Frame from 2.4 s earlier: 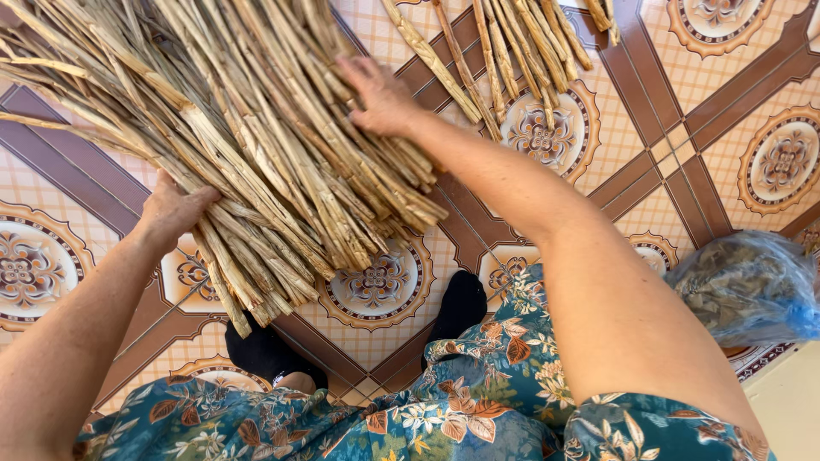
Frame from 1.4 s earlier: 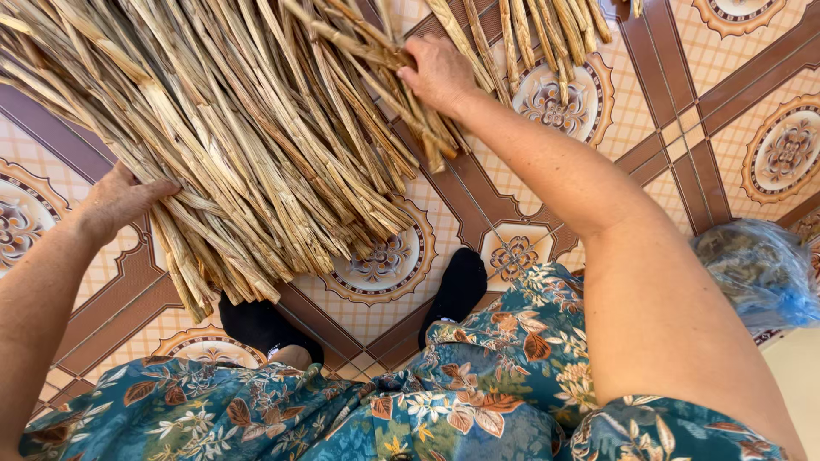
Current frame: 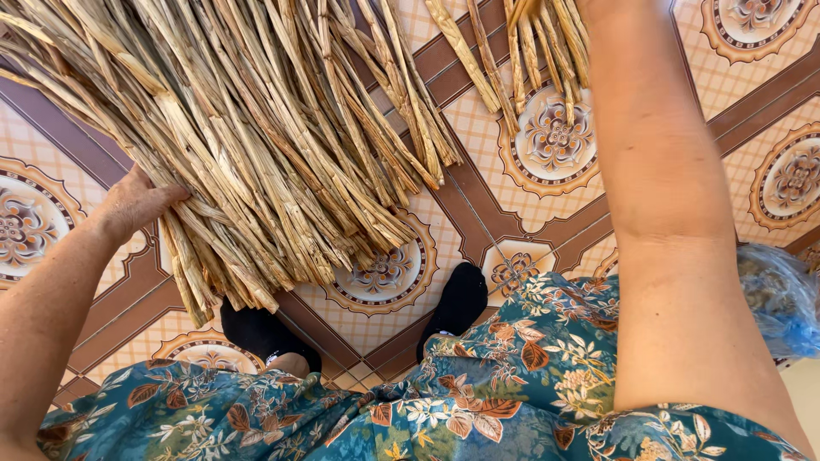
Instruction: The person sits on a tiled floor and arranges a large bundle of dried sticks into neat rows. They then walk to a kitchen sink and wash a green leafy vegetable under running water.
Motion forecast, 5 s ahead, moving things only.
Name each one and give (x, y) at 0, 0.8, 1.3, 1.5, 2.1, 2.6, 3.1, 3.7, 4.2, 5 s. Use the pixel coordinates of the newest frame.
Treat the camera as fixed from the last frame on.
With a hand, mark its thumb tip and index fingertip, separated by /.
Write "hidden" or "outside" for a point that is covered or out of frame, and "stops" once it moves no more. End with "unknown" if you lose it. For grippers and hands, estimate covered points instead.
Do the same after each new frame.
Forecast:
large bundle of dried sticks: (224, 134) (234, 135) (225, 137) (225, 129) (261, 164) (257, 157) (222, 178) (215, 183) (167, 199) (142, 207)
left hand: (189, 191)/(165, 162) (182, 190)/(163, 174) (183, 194)/(161, 179) (185, 193)/(166, 179) (190, 206)/(167, 162) (190, 190)/(125, 169) (154, 227)/(112, 205) (248, 249)/(260, 189) (226, 272)/(230, 212) (234, 254)/(246, 218)
right hand: (478, 2)/outside (510, 107)/(524, 97) (528, 98)/(538, 113) (451, 82)/(471, 19) (363, 100)/(356, 74) (286, 147)/(305, 86) (259, 169)/(264, 122) (332, 128)/(320, 93) (290, 164)/(260, 127) (332, 124)/(321, 86)

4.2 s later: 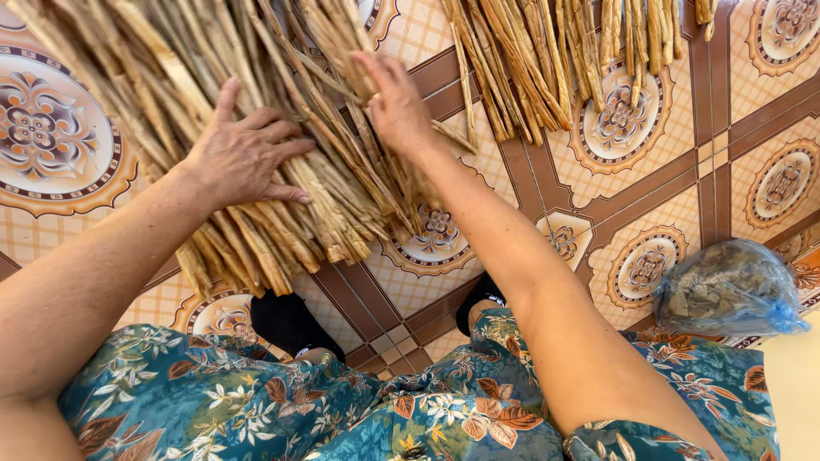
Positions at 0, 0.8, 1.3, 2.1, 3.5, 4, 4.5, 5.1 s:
large bundle of dried sticks: (211, 128) (178, 134) (157, 137) (156, 119) stops
left hand: (306, 207)/(309, 144) (308, 191)/(318, 155) (303, 211)/(303, 166) (326, 170)/(335, 167) (294, 173)/(313, 120) stops
right hand: (373, 102)/(354, 56) (429, 66)/(436, 20) (384, 111)/(343, 60) (412, 93)/(421, 53) outside unknown

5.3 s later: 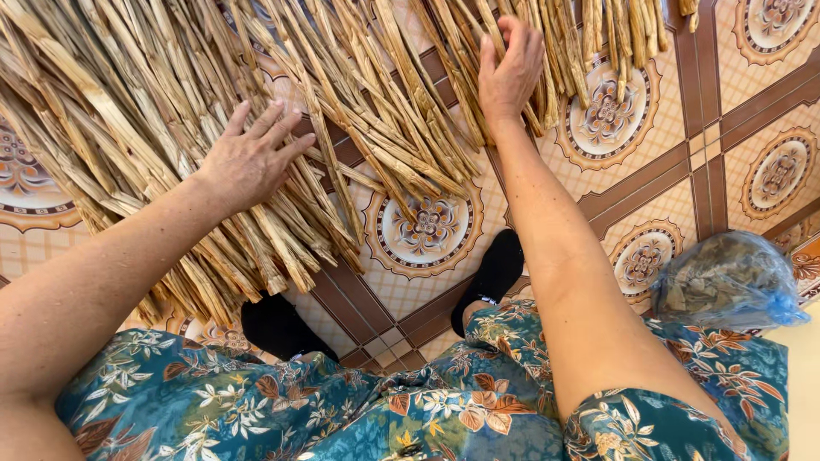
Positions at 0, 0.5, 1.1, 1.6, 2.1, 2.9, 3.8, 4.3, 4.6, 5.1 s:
large bundle of dried sticks: (141, 134) (141, 134) (141, 134) (141, 134) (141, 134) (141, 134) (181, 189) (167, 192) (159, 178) (114, 182)
left hand: (285, 176)/(311, 136) (286, 191)/(331, 161) (294, 216)/(311, 176) (329, 172)/(343, 150) (352, 206)/(377, 178) (339, 187)/(353, 167) (200, 190)/(211, 149) (106, 137)/(71, 107) (86, 168)/outside (93, 178)/(73, 164)
right hand: (484, 38)/(496, 28) (394, 107)/(396, 82) (361, 143)/(373, 94) (438, 118)/(459, 92) (501, 144)/(530, 136) (389, 167)/(400, 136) (264, 183)/(259, 130) (259, 222)/(238, 175) (242, 204)/(235, 160) (205, 233)/(192, 178)

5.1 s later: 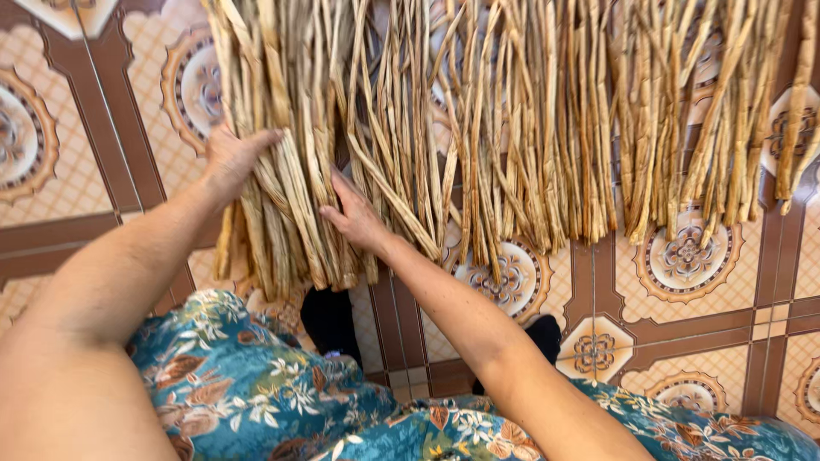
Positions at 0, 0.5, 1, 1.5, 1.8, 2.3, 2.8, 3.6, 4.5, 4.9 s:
large bundle of dried sticks: (282, 147) (268, 176) (250, 171) (200, 183) (190, 156) stops
left hand: (277, 138)/(267, 123) (232, 109)/(186, 72) (300, 185)/(312, 140) (269, 139)/(247, 134) (315, 140)/(283, 146) (385, 128)/(374, 108) (323, 143)/(305, 136) (321, 145)/(297, 122) (304, 127)/(284, 124) (358, 120)/(294, 100)
right hand: (322, 212)/(333, 167) (346, 203)/(370, 162) (331, 231)/(330, 183) (381, 195)/(387, 159) (341, 224)/(352, 181) (406, 178)/(421, 147) (365, 194)/(375, 154) (407, 178)/(409, 162) (397, 134)/(402, 106) (384, 153)/(381, 139)

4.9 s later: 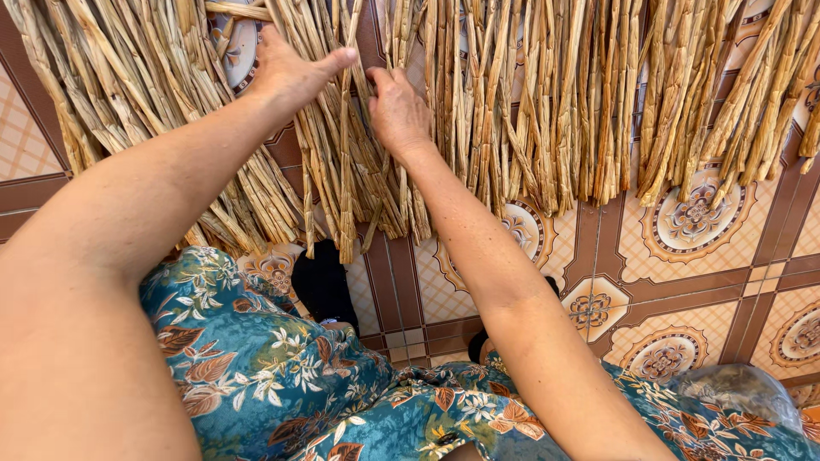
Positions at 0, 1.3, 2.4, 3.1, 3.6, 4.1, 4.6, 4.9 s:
large bundle of dried sticks: (128, 96) (154, 152) (164, 122) stops
left hand: (346, 59)/(267, 30) (219, 53)/(215, 38) (321, 89)/(319, 89) (332, 129)/(351, 85) (326, 149)/(347, 133) (335, 194)/(361, 182) (358, 236)/(389, 203) (383, 235)/(396, 209)
right hand: (376, 98)/(373, 80) (429, 59)/(434, 53) (403, 165)/(415, 134) (361, 184)/(362, 143) (420, 160)/(434, 116) (417, 167)/(416, 143) (391, 167)/(403, 145) (404, 160)/(409, 143)

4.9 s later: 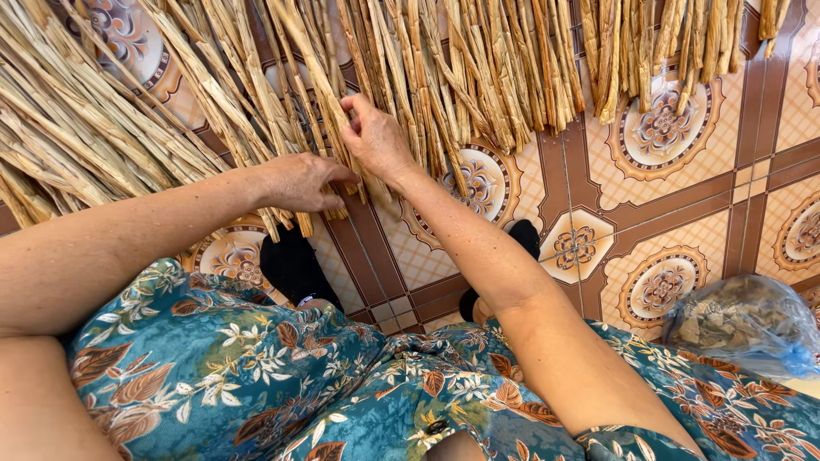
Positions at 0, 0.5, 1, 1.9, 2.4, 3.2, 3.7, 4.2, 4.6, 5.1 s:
large bundle of dried sticks: (77, 128) (77, 128) (77, 128) (77, 128) (77, 128) (77, 128) (77, 128) (76, 155) (42, 134) (44, 184)
left hand: (339, 206)/(349, 178) (309, 170)/(332, 140) (229, 138)/(225, 105) (156, 78)/(161, 74) (234, 71)/(243, 61) (235, 88)/(250, 74) outside (3, 211)/(3, 219) (54, 154)/(55, 146) (44, 179)/(33, 163)
right hand: (346, 126)/(348, 106) (372, 109)/(369, 74) (299, 180)/(272, 139) (260, 191)/(227, 146) (394, 114)/(410, 92) (309, 165)/(330, 139) (178, 186)/(171, 138) (171, 194)/(176, 136) (144, 197)/(175, 141) (169, 200)/(199, 156)

